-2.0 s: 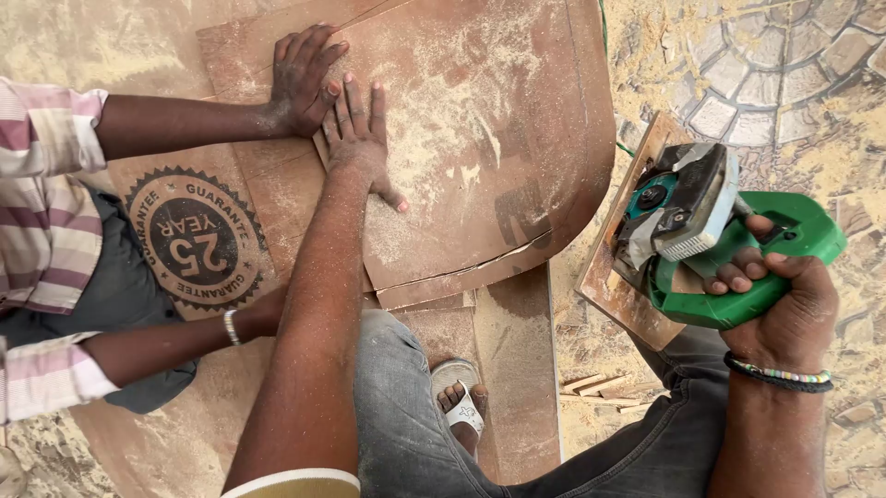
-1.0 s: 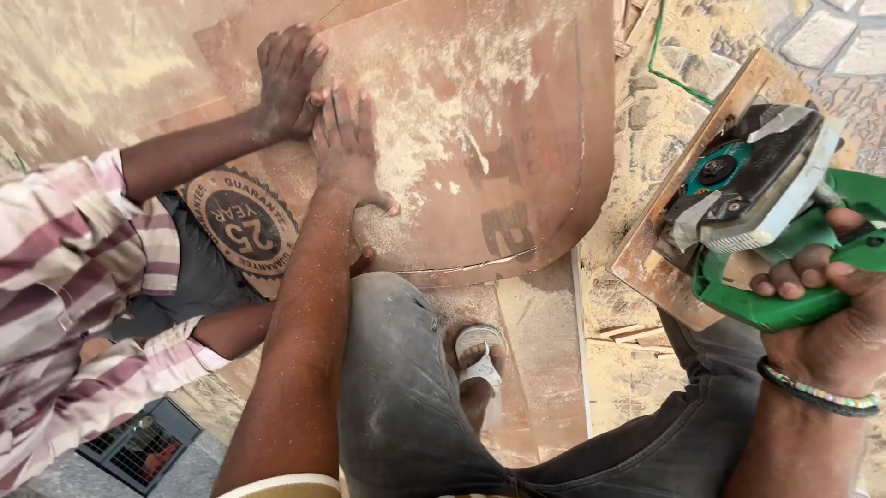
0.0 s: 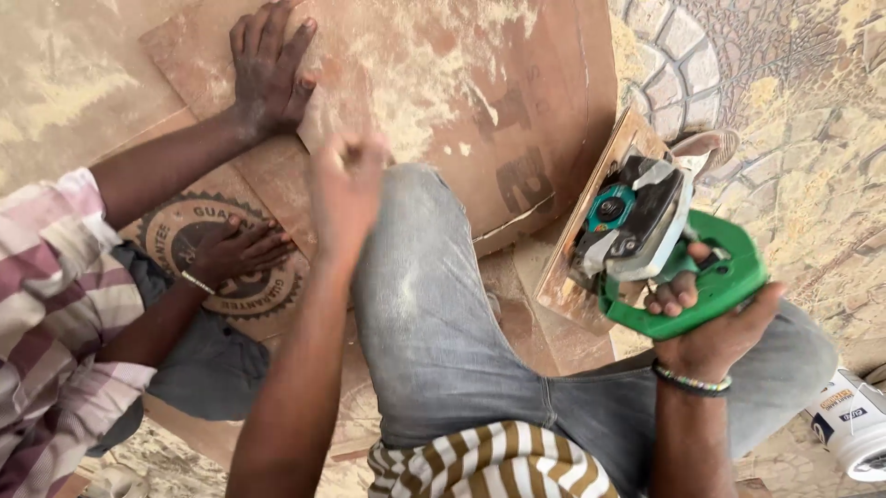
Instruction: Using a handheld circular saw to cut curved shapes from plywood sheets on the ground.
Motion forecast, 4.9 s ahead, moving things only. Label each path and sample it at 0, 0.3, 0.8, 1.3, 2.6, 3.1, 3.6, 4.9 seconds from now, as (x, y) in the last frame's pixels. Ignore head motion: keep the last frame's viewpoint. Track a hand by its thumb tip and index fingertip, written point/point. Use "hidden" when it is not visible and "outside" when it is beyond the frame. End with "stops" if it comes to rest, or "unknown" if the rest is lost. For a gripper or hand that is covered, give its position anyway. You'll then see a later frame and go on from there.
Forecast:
green circular saw with wooden base plate: (651, 235) (650, 245) (676, 244) (695, 232) (715, 234) (707, 241) (702, 238) (735, 213)
left hand: (379, 141)/(380, 152) (639, 338)/(651, 357) (678, 310)/(683, 325) (669, 301)/(680, 316) (667, 309)/(678, 324) (665, 310)/(675, 324) (663, 311)/(679, 326) (422, 133)/(410, 84)
right hand: (787, 294)/(693, 270) (768, 307)/(690, 286) (811, 299)/(729, 294) (828, 301)/(739, 286) (844, 316)/(749, 286) (830, 322)/(741, 290) (825, 326)/(734, 292) (840, 275)/(767, 246)

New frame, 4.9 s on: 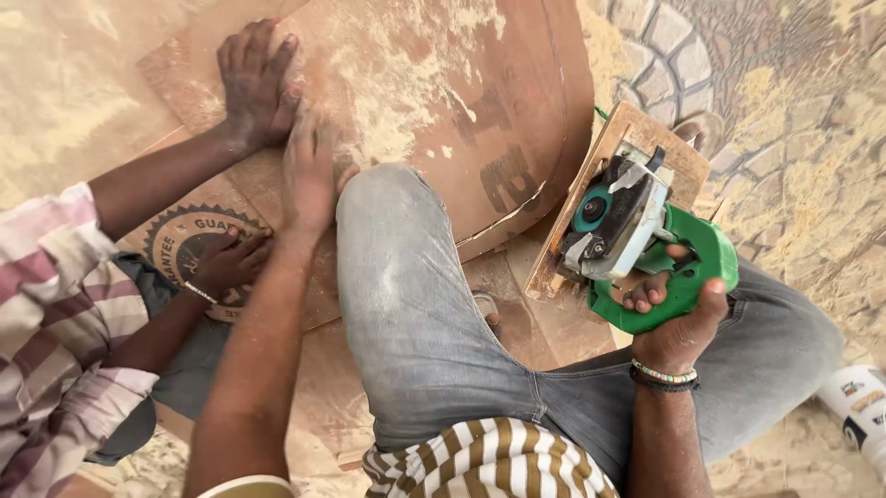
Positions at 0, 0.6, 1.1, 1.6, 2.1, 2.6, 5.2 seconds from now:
green circular saw with wooden base plate: (634, 225) (650, 263) (654, 250) (668, 253) (682, 244) (748, 177) (764, 38)
plywood piece with curved edge: (436, 104) (436, 104) (436, 104) (436, 104) (436, 104) (436, 104) outside
left hand: (355, 166)/(334, 124) (331, 214)/(333, 222) (333, 177)/(305, 167) (354, 28)/outside (377, 86)/outside (381, 85)/outside outside
right hand: (724, 284)/(670, 254) (737, 311)/(687, 284) (738, 316)/(695, 280) (746, 321)/(719, 288) (761, 305)/(734, 269) (878, 214)/(832, 192) unknown

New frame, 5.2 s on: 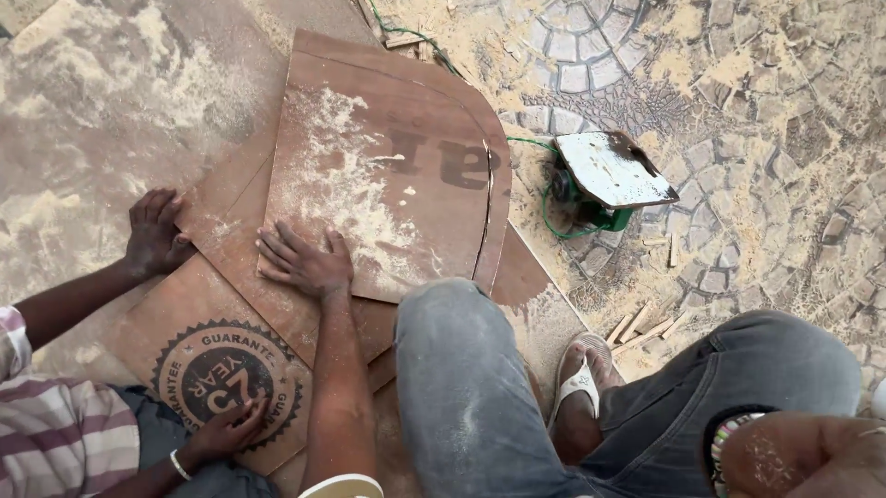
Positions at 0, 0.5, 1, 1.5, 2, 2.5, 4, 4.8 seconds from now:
green circular saw with wooden base plate: (606, 180) (606, 180) (606, 180) (606, 180) (606, 180) (606, 180) (606, 180) (611, 143)
plywood piece with curved edge: (388, 173) (410, 172) (406, 176) (368, 173) (369, 187) (370, 206) (401, 193) (401, 193)
left hand: (329, 231)/(271, 224) (364, 255)/(291, 214) (363, 265)/(296, 225) (360, 255)/(317, 235) (392, 264)/(343, 246) (364, 256)/(323, 253) (346, 272)/(291, 234) (338, 262)/(293, 252)

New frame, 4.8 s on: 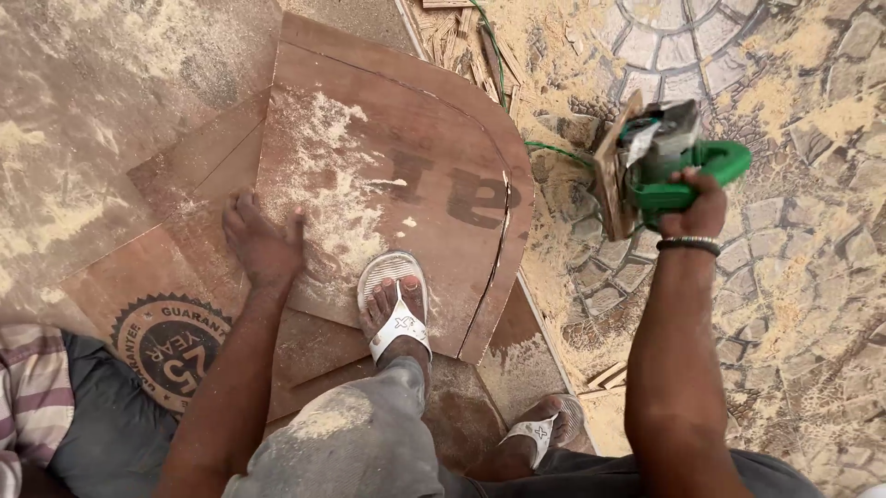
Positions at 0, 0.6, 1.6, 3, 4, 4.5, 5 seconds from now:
green circular saw with wooden base plate: (662, 163) (630, 185) (500, 225) (510, 215) (511, 217) (498, 219) (505, 228)
left hand: (300, 217)/(248, 193) (309, 231)/(270, 213) (479, 192)/(464, 146) unknown
right hand: (699, 172)/(695, 170) (834, 225)/(731, 233) (634, 243)/(587, 269) (660, 262)/(614, 273) (666, 279)/(606, 280) (659, 283)/(605, 282) (661, 298)/(607, 287)

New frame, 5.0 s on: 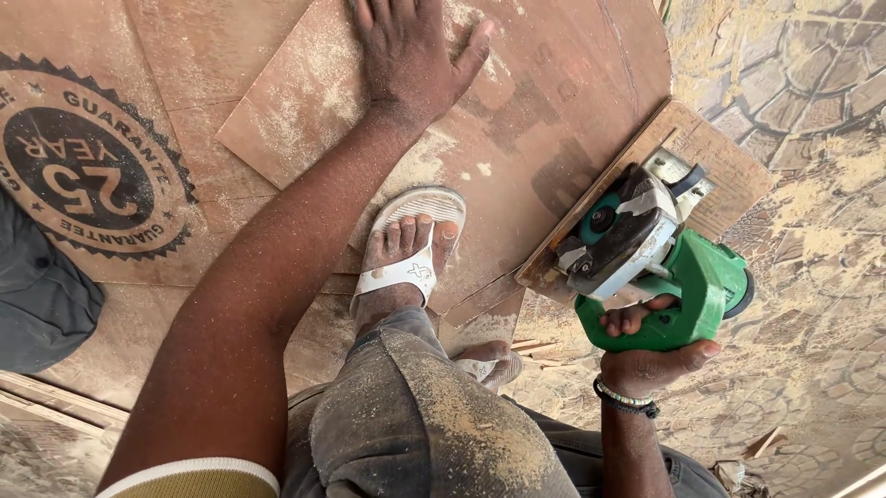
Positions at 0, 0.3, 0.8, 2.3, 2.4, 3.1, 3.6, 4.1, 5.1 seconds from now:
green circular saw with wooden base plate: (648, 235) (630, 243) (620, 246) (626, 263) (623, 264) (623, 268) (623, 264) (629, 264) (706, 283)
left hand: (485, 26)/outside (482, 33)/outside (481, 37)/outside (665, 425)/(656, 377) (666, 428)/(657, 378) (677, 431)/(672, 381) (673, 429)/(674, 380) (666, 425)/(670, 382) (583, 347)/(591, 320)
right hand: (724, 360)/(652, 309) (703, 367)/(639, 314) (687, 366)/(628, 314) (660, 416)/(691, 404) (659, 418)/(691, 406) (684, 436)/(716, 415) (689, 437)/(723, 404) (693, 430)/(720, 398) (812, 412)/(732, 349)

